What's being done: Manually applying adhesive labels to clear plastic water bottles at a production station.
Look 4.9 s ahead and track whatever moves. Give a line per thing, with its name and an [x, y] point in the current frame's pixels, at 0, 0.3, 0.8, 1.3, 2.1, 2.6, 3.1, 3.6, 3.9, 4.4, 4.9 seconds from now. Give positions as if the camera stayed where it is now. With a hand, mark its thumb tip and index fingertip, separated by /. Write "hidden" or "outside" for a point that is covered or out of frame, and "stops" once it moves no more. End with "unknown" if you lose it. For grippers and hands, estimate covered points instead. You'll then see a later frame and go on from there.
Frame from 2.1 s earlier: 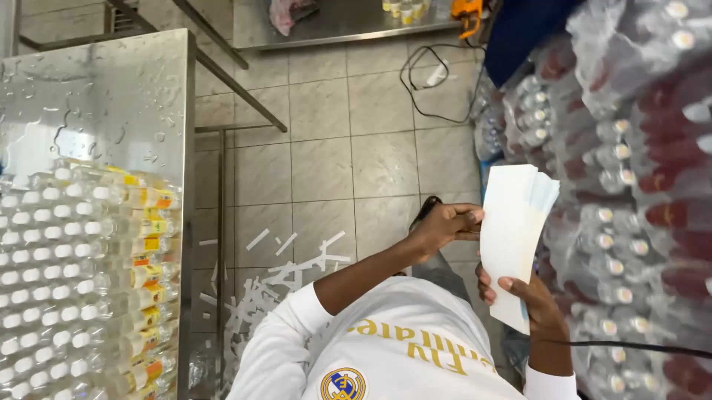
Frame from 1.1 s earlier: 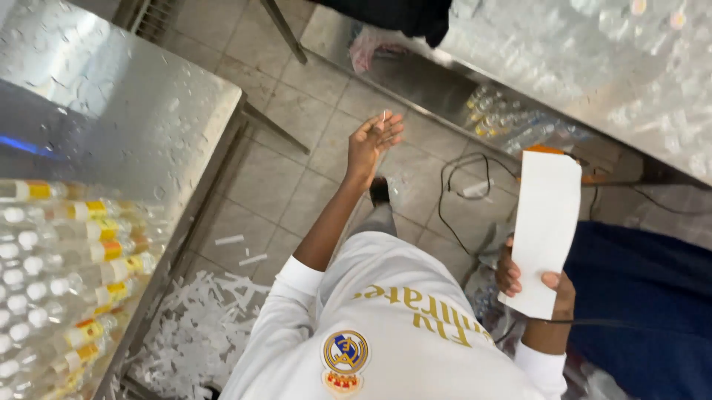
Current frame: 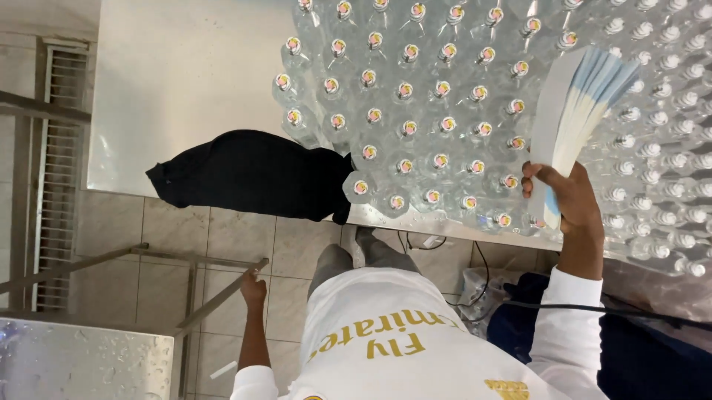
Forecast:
stack of blue and white labels: [567, 124] [553, 82] [496, 70] [489, 72] [489, 72] [442, 72] [433, 63] [375, 52] [375, 52] hidden hidden
clear plastic water bottle: [291, 96] [291, 96] [291, 96] [291, 96] [291, 96] [291, 96] [291, 96] [291, 96] [291, 96] [254, 96] [233, 152]
left hand: [261, 277]/[252, 262] [256, 269]/[253, 273] [281, 226]/[281, 216] [291, 207]/[295, 196] [280, 189]/[287, 178] [234, 170]/[243, 162] [252, 172]/[260, 164] [254, 154]/[249, 136] [250, 105]/[247, 80] [247, 91]/[242, 65] [198, 103]/[207, 98]
right hand: [533, 171]/[530, 165] [522, 127]/[532, 120] [481, 120]/[518, 106] [461, 119]/[513, 96] [470, 114]/[513, 97] [429, 108]/[472, 97] [418, 101]/[467, 89] [374, 80]/[394, 68] [264, 108]/[282, 90] [236, 129]/[240, 116] [196, 154]/[224, 134]

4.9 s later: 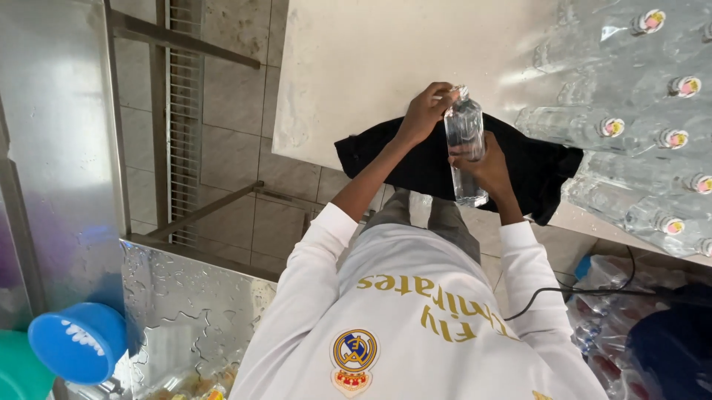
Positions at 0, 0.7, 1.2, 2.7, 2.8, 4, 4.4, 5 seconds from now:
black cloth with logo: [473, 164] [455, 136] [443, 138] [440, 138] [445, 147] stops
clear plastic water bottle: [466, 150] [452, 127] [414, 124] [464, 137] [447, 138] [438, 141] stops
blue and white adhesive label: hidden hidden hidden hidden hidden outside outside [450, 150]
left hand: [453, 95]/[454, 85] [397, 53]/[406, 43] [370, 153]/[358, 96] [392, 163]/[378, 106] [389, 167]/[379, 108] [422, 127]/[419, 160] [491, 130]/[487, 159] [419, 88]/[420, 61]
right hand: [447, 159]/[470, 133] [429, 130]/[471, 117] [432, 134]/[441, 129] [444, 142]/[488, 126] [427, 140]/[469, 126] outside outside [472, 181]/[478, 166]

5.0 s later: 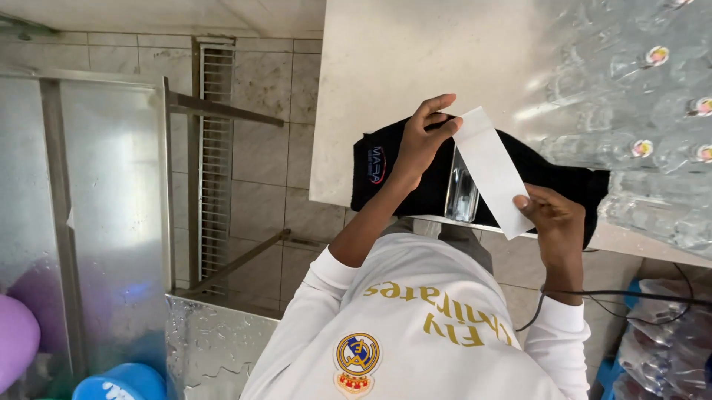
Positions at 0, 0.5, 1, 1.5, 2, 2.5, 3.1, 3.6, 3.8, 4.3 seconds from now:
blue and white adhesive label: [492, 172] [462, 152] [470, 171] [503, 171] [456, 154] [451, 175] [440, 166] [441, 177] [449, 170] [459, 178]
left hand: [458, 121]/[454, 99] [445, 150]/[443, 132] [478, 171]/[479, 161] [475, 160]/[478, 154] [439, 138]/[446, 135] [439, 149]/[448, 146] [428, 140]/[434, 134] [424, 149]/[432, 144] [413, 151]/[438, 149] [458, 170]/[456, 154]
right hand: [517, 200]/[520, 186] [486, 181]/[497, 170] [482, 182]/[497, 163] [543, 179]/[536, 175] [508, 176]/[489, 160] [474, 173]/[467, 168] [458, 175]/[476, 174] [453, 185]/[464, 182] [465, 174]/[468, 178] [474, 168]/[467, 182]

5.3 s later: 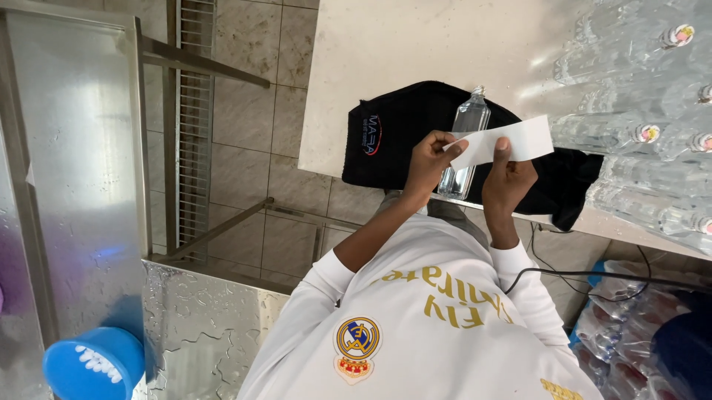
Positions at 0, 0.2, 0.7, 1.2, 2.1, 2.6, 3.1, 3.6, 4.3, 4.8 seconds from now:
blue and white adhesive label: [500, 142] [495, 142] [499, 138] [502, 133] [512, 139] [503, 141] [507, 148] [519, 155] [519, 152] [461, 147]
larger white backing paper strip: hidden hidden hidden hidden hidden hidden [429, 131] [422, 131] [353, 134] [343, 131]
left hand: [462, 143]/[457, 140] [472, 150]/[467, 148] [462, 144]/[458, 135] [482, 151]/[477, 136] [477, 156]/[479, 135] [446, 139]/[455, 123] [419, 124]/[425, 119] [419, 100]/[432, 108] [341, 109]/[342, 107] [452, 151]/[455, 137]
right hand: [504, 145]/[502, 144] [498, 143]/[493, 147] [530, 131]/[511, 131] [495, 134]/[490, 138] [495, 136]/[496, 138] [510, 137]/[505, 137] [538, 148]/[521, 146] [553, 151]/[538, 147] [541, 145]/[527, 139] [446, 158]/[451, 144]

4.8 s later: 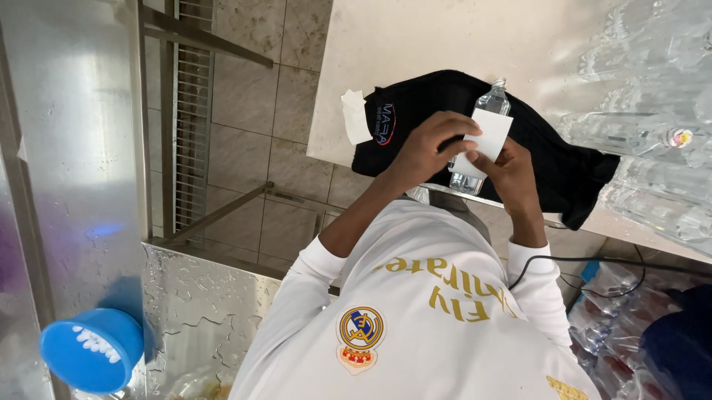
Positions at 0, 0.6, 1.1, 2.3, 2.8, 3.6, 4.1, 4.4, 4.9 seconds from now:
blue and white adhesive label: [484, 142] [484, 152] [468, 164] [474, 147] [462, 134] [519, 152] [511, 140] [506, 122] [501, 116]
small white backing paper scrap: hidden hidden [445, 164] [372, 101] stops
left hand: [476, 146]/[480, 132] [465, 159]/[470, 150] [449, 160]/[455, 156] [455, 141]/[470, 136] [458, 125]/[459, 116] [479, 169]/[483, 163] [487, 136]/[474, 147] [488, 112]/[478, 113] [480, 109]/[468, 111]
right hand: [467, 153]/[472, 138] [466, 167]/[474, 177] [457, 176]/[453, 177] [486, 192]/[511, 163] [500, 190]/[511, 156] [531, 152]/[527, 155] [536, 142]/[536, 144] [533, 120]/[534, 124] [530, 111]/[531, 115]

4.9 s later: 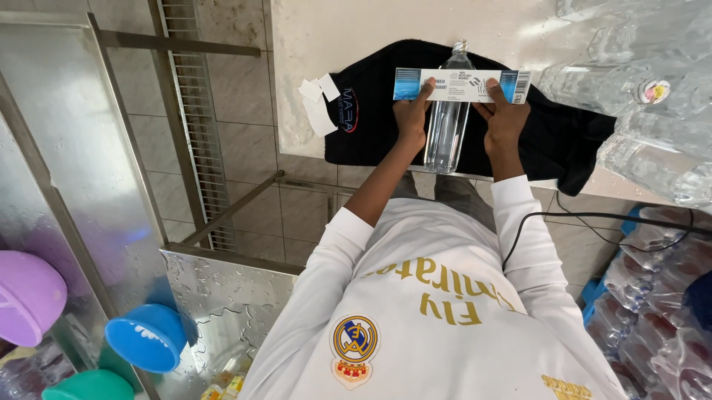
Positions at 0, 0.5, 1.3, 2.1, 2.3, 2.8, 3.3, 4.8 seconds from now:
clear plastic water bottle: [449, 110] [449, 110] [449, 110] [440, 107] [441, 102] [452, 113] [442, 105] [481, 191]
blue and white adhesive label: [462, 86] [462, 86] [455, 88] [437, 99] [445, 98] [447, 135] [432, 134] [419, 214]
left hand: [437, 81]/[429, 83] [438, 80]/[427, 81] [442, 78]/[422, 93] [402, 87]/[399, 63] [384, 103]/[371, 50] [428, 203]/[385, 132] [448, 197]/[418, 114] [442, 184]/[429, 146]
right hand: [489, 78]/[494, 81] [488, 79]/[493, 82] [473, 82]/[480, 85] [413, 132]/[437, 103] [414, 135]/[441, 100] [407, 148]/[451, 110] [408, 173]/[439, 114] [546, 217]/[417, 178]

